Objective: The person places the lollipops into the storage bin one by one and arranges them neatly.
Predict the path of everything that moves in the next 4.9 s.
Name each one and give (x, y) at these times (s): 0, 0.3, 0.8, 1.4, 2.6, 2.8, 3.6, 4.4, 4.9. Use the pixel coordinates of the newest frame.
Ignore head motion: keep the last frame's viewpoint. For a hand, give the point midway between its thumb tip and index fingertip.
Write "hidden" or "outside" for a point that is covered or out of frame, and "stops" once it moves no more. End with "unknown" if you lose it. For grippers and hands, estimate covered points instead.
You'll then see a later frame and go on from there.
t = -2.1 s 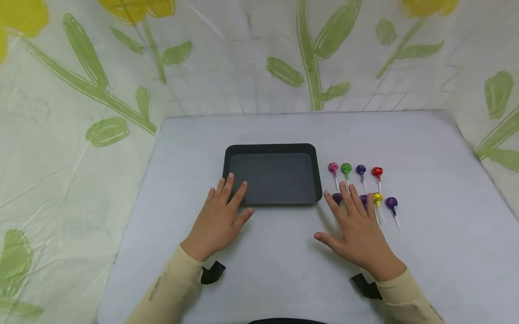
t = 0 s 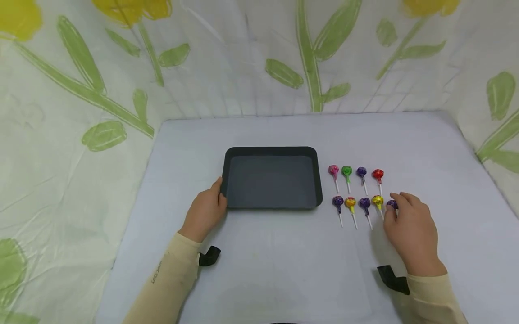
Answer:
purple lollipop: (392, 205) (392, 205) (393, 205) (390, 196) (320, 172) (306, 171) (263, 165) (240, 164) (235, 164)
right hand: (389, 203) (398, 206) (395, 208) (392, 201) (321, 172) (307, 171) (262, 164) (239, 164) (234, 162)

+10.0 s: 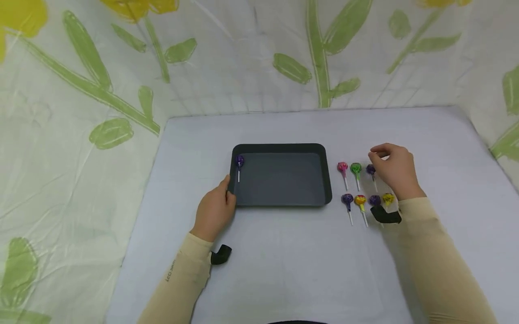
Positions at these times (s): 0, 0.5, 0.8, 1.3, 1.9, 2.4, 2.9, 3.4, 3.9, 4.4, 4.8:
red lollipop: (388, 175) (388, 175) (388, 175) (387, 173) (389, 170) (369, 164) (330, 162) (304, 162) (281, 166) (270, 167) (258, 166)
right hand: (367, 152) (386, 159) (385, 165) (383, 169) (386, 166) (367, 158) (329, 156) (302, 156) (278, 161) (267, 162) (256, 161)

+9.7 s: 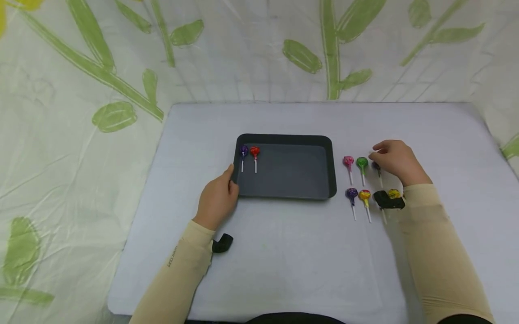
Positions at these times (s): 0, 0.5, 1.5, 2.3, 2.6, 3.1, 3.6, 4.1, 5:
purple lollipop: (378, 169) (377, 169) (377, 163) (347, 155) (334, 155) (314, 155) (295, 153) (280, 154) (266, 154)
right hand: (371, 152) (374, 161) (375, 156) (342, 145) (329, 145) (308, 145) (290, 145) (275, 146) (262, 146)

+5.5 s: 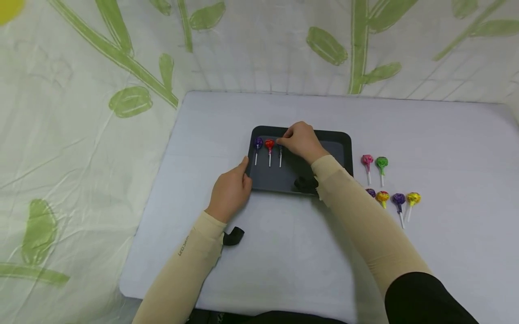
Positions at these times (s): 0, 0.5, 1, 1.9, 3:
right hand: (277, 142) (276, 143) (275, 142) (276, 141) (294, 136)

